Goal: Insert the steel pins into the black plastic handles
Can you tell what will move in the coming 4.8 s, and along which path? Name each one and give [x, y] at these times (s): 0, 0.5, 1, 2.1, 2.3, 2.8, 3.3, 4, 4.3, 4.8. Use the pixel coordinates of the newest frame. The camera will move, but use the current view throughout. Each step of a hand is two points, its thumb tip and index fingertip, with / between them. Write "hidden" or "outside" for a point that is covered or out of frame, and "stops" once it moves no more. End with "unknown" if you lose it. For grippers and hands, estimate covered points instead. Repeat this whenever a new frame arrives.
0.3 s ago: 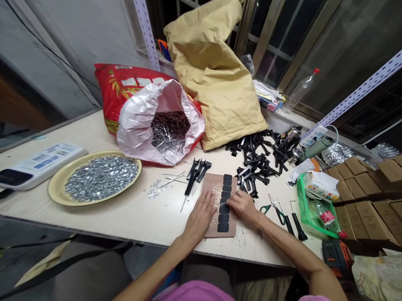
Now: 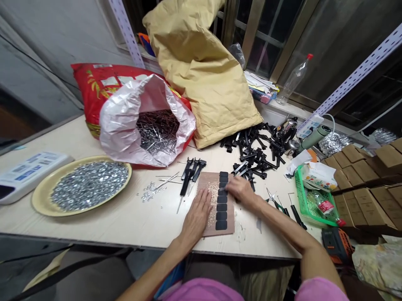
black handle with steel pin: [225, 189] [246, 197] [228, 187] hidden hidden hidden hidden hidden hidden hidden
black handle with steel pin: [187, 183] [187, 183] [187, 183] [187, 183] [187, 183] [185, 182] [187, 179] [186, 186] [193, 190] [197, 192]
left hand: [209, 205]/[212, 190] [207, 205]/[212, 190] [207, 205]/[211, 190] [208, 205]/[210, 192] [208, 206]/[210, 192] [167, 203]/[174, 196] [164, 184]/[169, 186] [174, 186]/[175, 182] [180, 188]/[180, 184] [189, 192]/[186, 191]
right hand: [225, 192]/[225, 194] [227, 179]/[227, 181] [227, 187]/[226, 191] [251, 224]/[253, 229] [309, 294]/[307, 295] [186, 203]/[183, 203] [176, 178]/[168, 180] [187, 190]/[174, 186] [192, 191]/[185, 190] [195, 193]/[197, 194]

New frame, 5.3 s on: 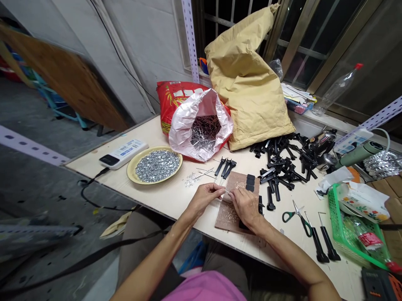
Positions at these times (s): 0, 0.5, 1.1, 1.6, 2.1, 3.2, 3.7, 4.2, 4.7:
black handle with steel pin: [230, 193] [235, 196] [269, 207] [271, 208] [273, 200] [273, 202] [256, 202] [256, 199] [259, 190]
left hand: [227, 191]/[224, 191] [231, 194]/[228, 194] [239, 203]/[239, 187] [232, 202]/[237, 187] [229, 202]/[237, 188] [228, 203]/[238, 188] [229, 203]/[238, 192] [235, 202]/[238, 194] [235, 202]/[238, 194]
right hand: [229, 193]/[231, 197] [233, 196]/[230, 197] [255, 184]/[254, 186] [250, 201]/[247, 203] [253, 205]/[249, 209] [250, 201]/[247, 205] [254, 204]/[252, 195] [257, 199]/[255, 200] [256, 194]/[253, 191]

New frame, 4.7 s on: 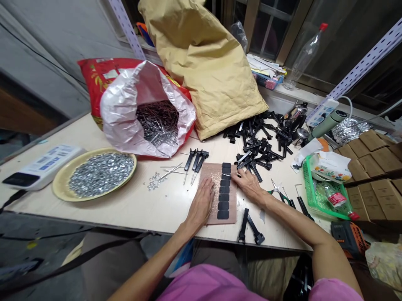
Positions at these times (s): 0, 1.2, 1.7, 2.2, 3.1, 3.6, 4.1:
black handle with steel pin: [238, 175] [237, 180] [233, 175] [253, 188] hidden hidden hidden
black handle with steel pin: [243, 227] [243, 227] [243, 227] [243, 227] [243, 227] [244, 225] [265, 175]
black plastic handle: [255, 230] [255, 230] [255, 230] [255, 230] [255, 230] [250, 222] [267, 174]
left hand: [212, 192]/[215, 183] [211, 193]/[215, 183] [211, 193]/[215, 182] [214, 193]/[217, 186] [234, 213]/[233, 205] [215, 214]/[219, 207] [202, 197]/[209, 193]
right hand: [234, 179]/[232, 177] [237, 178]/[237, 180] [232, 182]/[233, 187] [229, 188]/[229, 191] outside/[335, 300] [244, 227]/[252, 222] [262, 178]/[261, 170]

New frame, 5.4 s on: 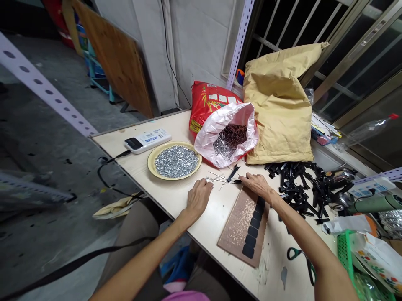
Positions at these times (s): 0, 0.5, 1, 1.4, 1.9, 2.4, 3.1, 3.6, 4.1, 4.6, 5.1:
black handle with steel pin: [239, 181] [241, 196] [244, 216] [248, 238] [275, 279] [271, 276] [278, 274] [275, 270] [278, 271] [269, 213] [266, 216]

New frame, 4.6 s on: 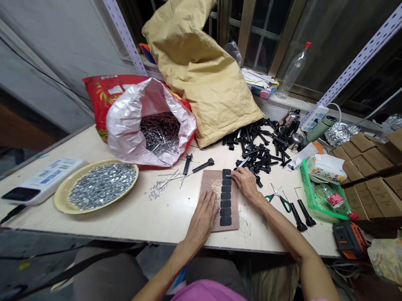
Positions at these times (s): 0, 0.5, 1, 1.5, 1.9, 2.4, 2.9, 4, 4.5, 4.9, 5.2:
brown board with black pads: [220, 200] [220, 200] [213, 205] [211, 210] [211, 208] [211, 210] [214, 210] [210, 210] stops
black handle with steel pin: [234, 176] [232, 181] [257, 198] [249, 214] [248, 211] hidden hidden hidden hidden hidden hidden
black handle with steel pin: [203, 166] [203, 166] [203, 166] [203, 166] [203, 166] [203, 166] [203, 166] [186, 171] [182, 184] [188, 185] [228, 193]
left hand: [215, 207]/[217, 192] [213, 208]/[215, 193] [201, 215]/[210, 198] [199, 221]/[209, 204] [200, 220]/[210, 204] [201, 221]/[209, 205] [201, 219]/[212, 204] [163, 180]/[167, 182] [166, 183]/[166, 183] [172, 184]/[173, 183] [179, 184]/[179, 184]
right hand: [232, 174]/[231, 177] [229, 192]/[226, 196] [231, 192]/[228, 194] [221, 211]/[217, 215] [219, 215]/[219, 220] [284, 279]/[287, 291] [229, 197]/[226, 199] [190, 173]/[183, 174] [184, 186]/[173, 185] [187, 187]/[183, 186] [191, 187]/[191, 187]

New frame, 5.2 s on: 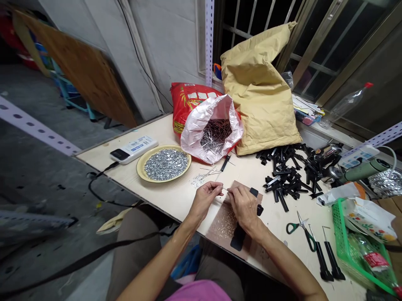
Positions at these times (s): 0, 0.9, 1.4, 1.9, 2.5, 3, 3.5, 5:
black handle with steel pin: [259, 209] [265, 215] [240, 199] [265, 218] [256, 208] [283, 215] [278, 224] hidden
left hand: [224, 187]/[221, 186] [232, 192]/[229, 192] [234, 193]/[232, 193] [236, 195]/[233, 195] [240, 198]/[242, 196] [234, 209]/[238, 199] [228, 210]/[237, 198] [228, 209]/[240, 197]
right hand: [229, 192]/[227, 192] [236, 196]/[235, 199] [237, 196]/[235, 206] [238, 200]/[237, 204] [256, 207]/[251, 207] [258, 199]/[256, 203] [250, 220]/[246, 224] unknown

